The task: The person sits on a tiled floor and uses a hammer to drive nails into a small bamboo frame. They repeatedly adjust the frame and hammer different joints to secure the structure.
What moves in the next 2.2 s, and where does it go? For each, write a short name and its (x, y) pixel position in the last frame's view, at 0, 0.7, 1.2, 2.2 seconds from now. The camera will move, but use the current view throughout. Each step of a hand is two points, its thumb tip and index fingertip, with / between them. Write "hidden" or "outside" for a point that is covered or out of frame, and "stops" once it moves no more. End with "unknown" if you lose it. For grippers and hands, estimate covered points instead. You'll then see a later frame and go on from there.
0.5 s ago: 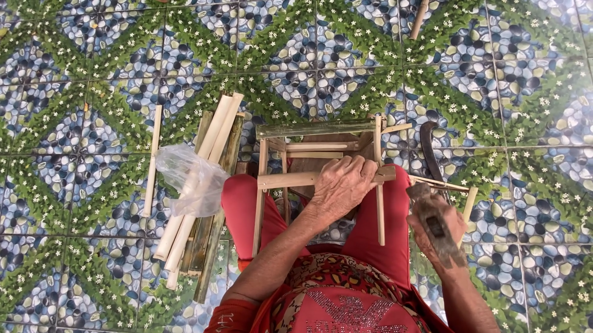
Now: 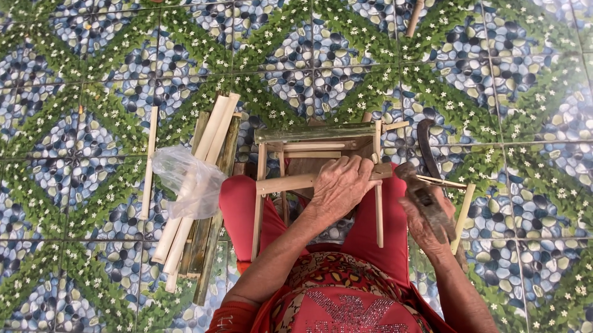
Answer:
rusty claw hammer: (429, 205) (427, 198) (436, 190) (442, 176)
small bamboo frame: (318, 166) (316, 168) (317, 167) (329, 173)
left hand: (376, 180)/(362, 173) (379, 184)/(367, 169) (380, 188)/(367, 174) (376, 194)/(371, 180)
right hand: (403, 199)/(416, 192) (396, 196)/(401, 192) (409, 192)/(411, 183) (415, 179)/(418, 172)

